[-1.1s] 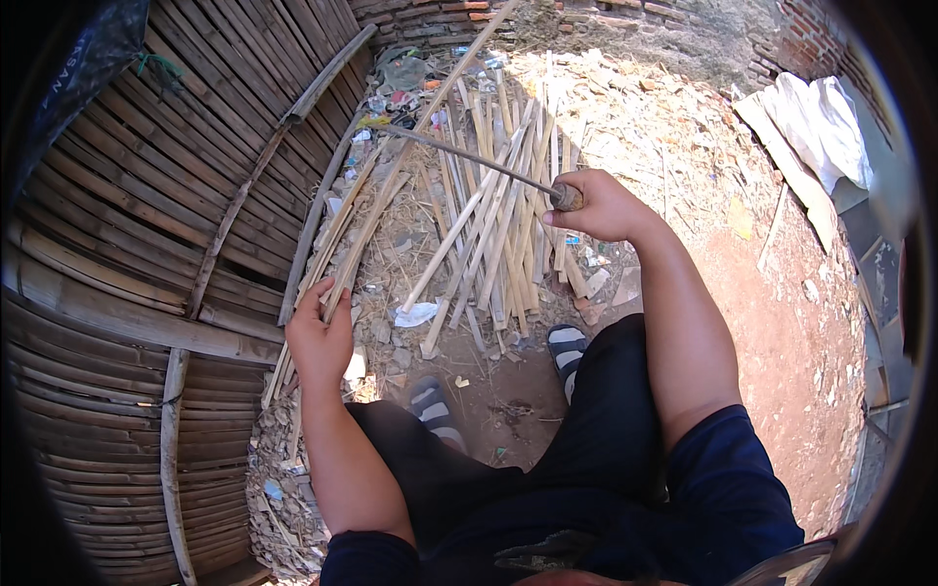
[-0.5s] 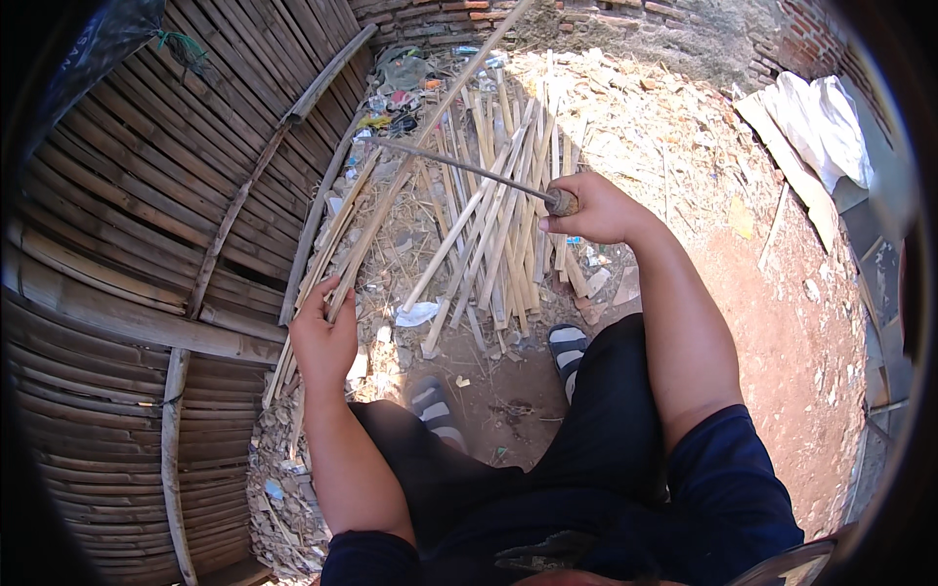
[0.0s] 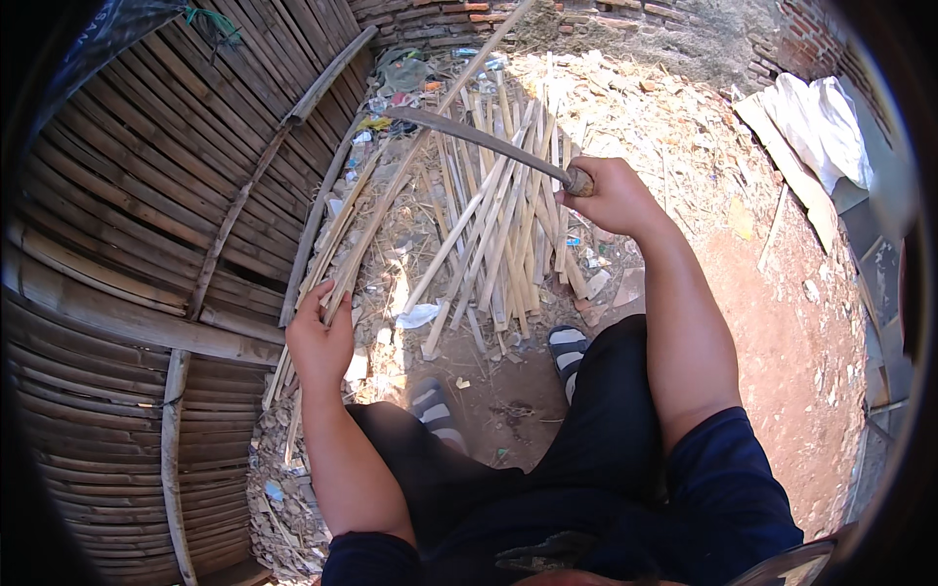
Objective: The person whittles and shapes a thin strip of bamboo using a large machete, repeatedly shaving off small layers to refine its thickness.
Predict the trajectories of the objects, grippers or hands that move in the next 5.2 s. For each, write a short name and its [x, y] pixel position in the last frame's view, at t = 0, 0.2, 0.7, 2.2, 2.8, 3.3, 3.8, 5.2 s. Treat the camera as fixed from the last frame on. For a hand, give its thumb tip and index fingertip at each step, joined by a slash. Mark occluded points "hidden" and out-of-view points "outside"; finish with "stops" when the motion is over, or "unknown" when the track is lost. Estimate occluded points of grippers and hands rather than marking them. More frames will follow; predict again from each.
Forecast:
large machete: [491, 142] [442, 228] [442, 228] [441, 209] [437, 221] [431, 244] [456, 183] [427, 230]
long thin bamboo strip: [415, 149] [416, 152] [412, 153] [394, 146] [410, 153] [408, 153] [409, 153] [436, 151]
left hand: [342, 297]/[329, 287] [348, 297]/[333, 288] [348, 296]/[335, 287] [335, 301]/[326, 291] [343, 302]/[332, 292] [352, 302]/[341, 290] [356, 298]/[345, 284] [377, 300]/[362, 285]
right hand: [558, 199]/[571, 185] [533, 244]/[533, 216] [529, 243]/[530, 219] [526, 225]/[530, 200] [526, 228]/[527, 209] [523, 241]/[517, 220] [545, 211]/[544, 190] [517, 236]/[517, 222]

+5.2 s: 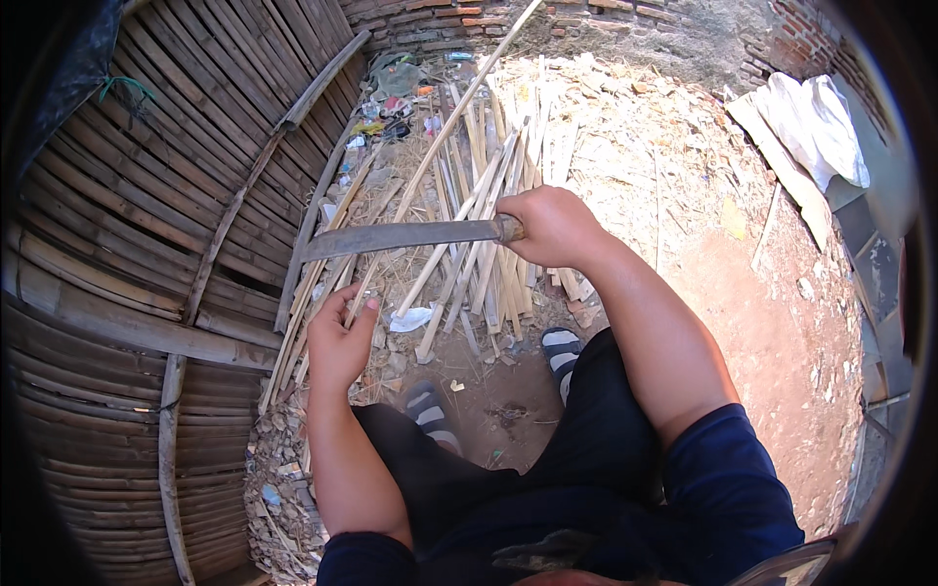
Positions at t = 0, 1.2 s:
large machete: [421, 233] [423, 211]
left hand: [372, 302]/[357, 288] [365, 329]/[356, 317]

